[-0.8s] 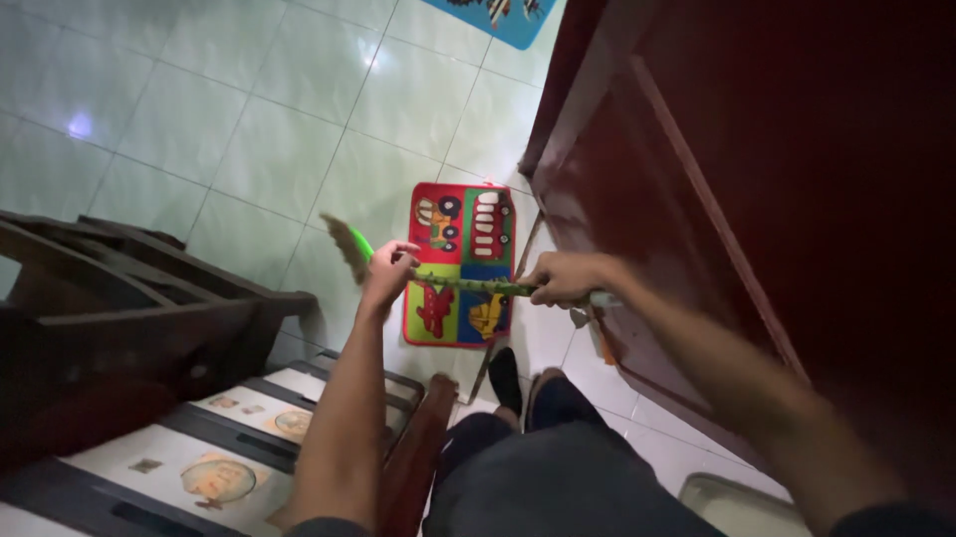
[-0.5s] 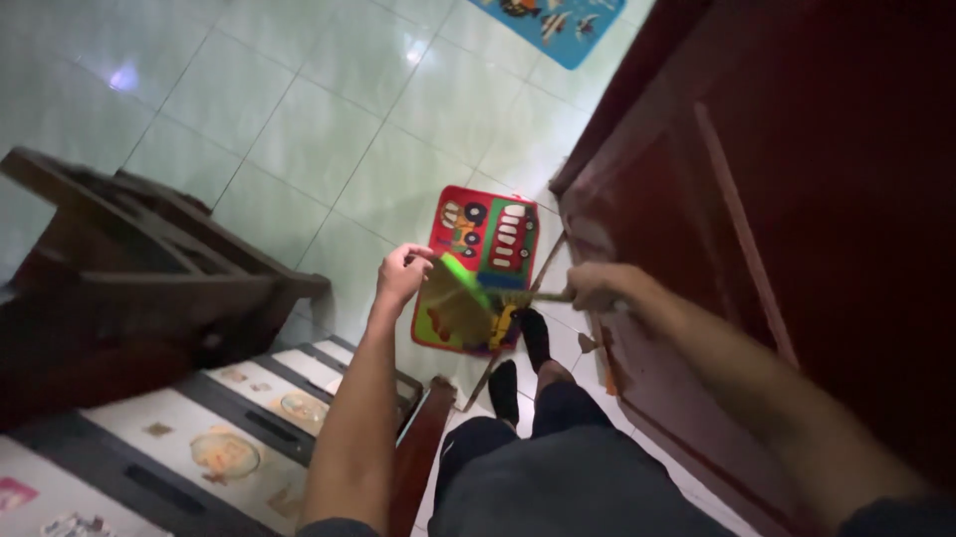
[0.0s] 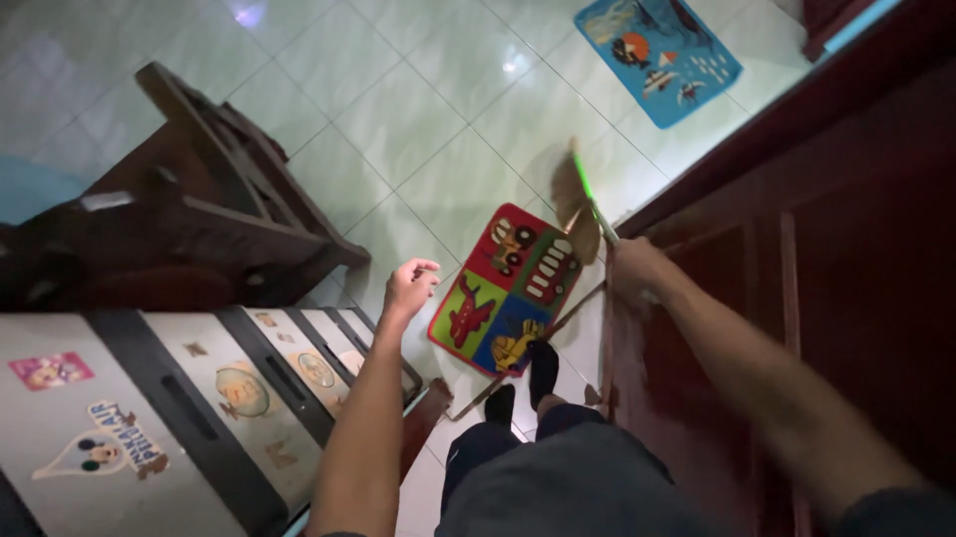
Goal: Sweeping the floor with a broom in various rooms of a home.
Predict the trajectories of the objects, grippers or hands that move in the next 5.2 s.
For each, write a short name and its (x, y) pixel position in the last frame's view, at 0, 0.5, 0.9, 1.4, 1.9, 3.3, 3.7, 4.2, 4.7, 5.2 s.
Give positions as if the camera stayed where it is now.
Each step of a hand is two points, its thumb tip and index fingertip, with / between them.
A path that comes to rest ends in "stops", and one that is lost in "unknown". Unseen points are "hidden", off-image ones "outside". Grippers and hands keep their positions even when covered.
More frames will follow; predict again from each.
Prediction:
green broom with brown bristles: (596, 213) (476, 210) (534, 216) (607, 119) (441, 134) outside (437, 14) outside outside (482, 18)
left hand: (430, 276)/(436, 267) (433, 279)/(437, 269) (410, 250)/(414, 242) (416, 206)/(420, 200) (402, 173)/(410, 170) (363, 12)/(371, 10) (332, 1)/outside outside outside outside
right hand: (612, 271)/(612, 261) (551, 248)/(540, 244) (598, 247)/(602, 250) (618, 183)/(622, 182) (504, 164)/(500, 168) outside/(467, 5) (474, 49)/(478, 57) (576, 37)/(584, 47) outside (510, 50)/(516, 61)

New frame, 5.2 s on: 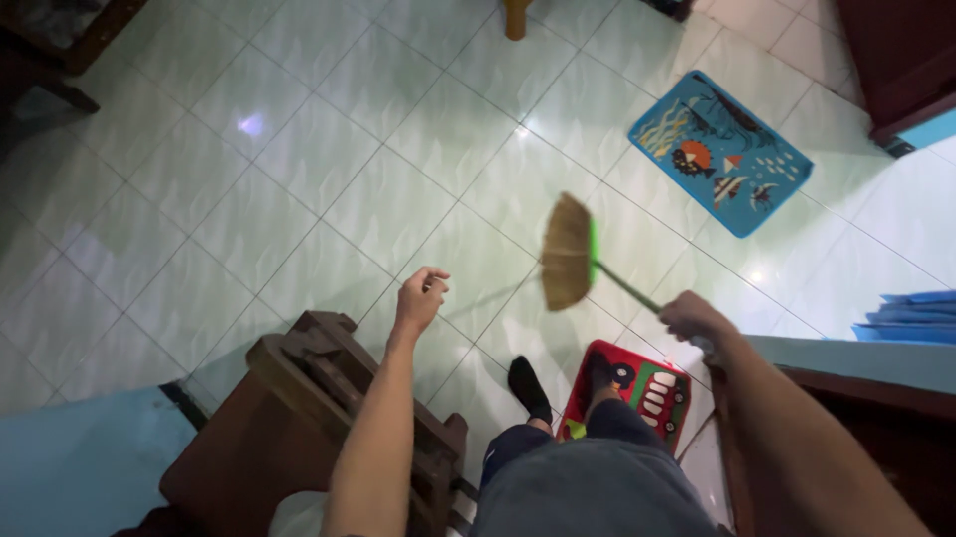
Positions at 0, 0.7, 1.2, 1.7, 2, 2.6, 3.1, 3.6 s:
green broom with brown bristles: (614, 279) (667, 248) (714, 283) (858, 224) (818, 181) (831, 260) (920, 279) (937, 222)
left hand: (439, 282)/(446, 276) (514, 241)/(521, 238) (559, 204)/(566, 200) (617, 151)/(626, 151) (678, 108)/(685, 110) (711, 46)/(716, 48) (793, 16)/(798, 19) outside
right hand: (661, 319)/(668, 327) (732, 308)/(723, 303) (767, 336)/(773, 344) (836, 282)/(834, 290) (848, 250)/(840, 255) (825, 300)/(826, 309) (873, 287)/(857, 300) (907, 251)/(896, 254)

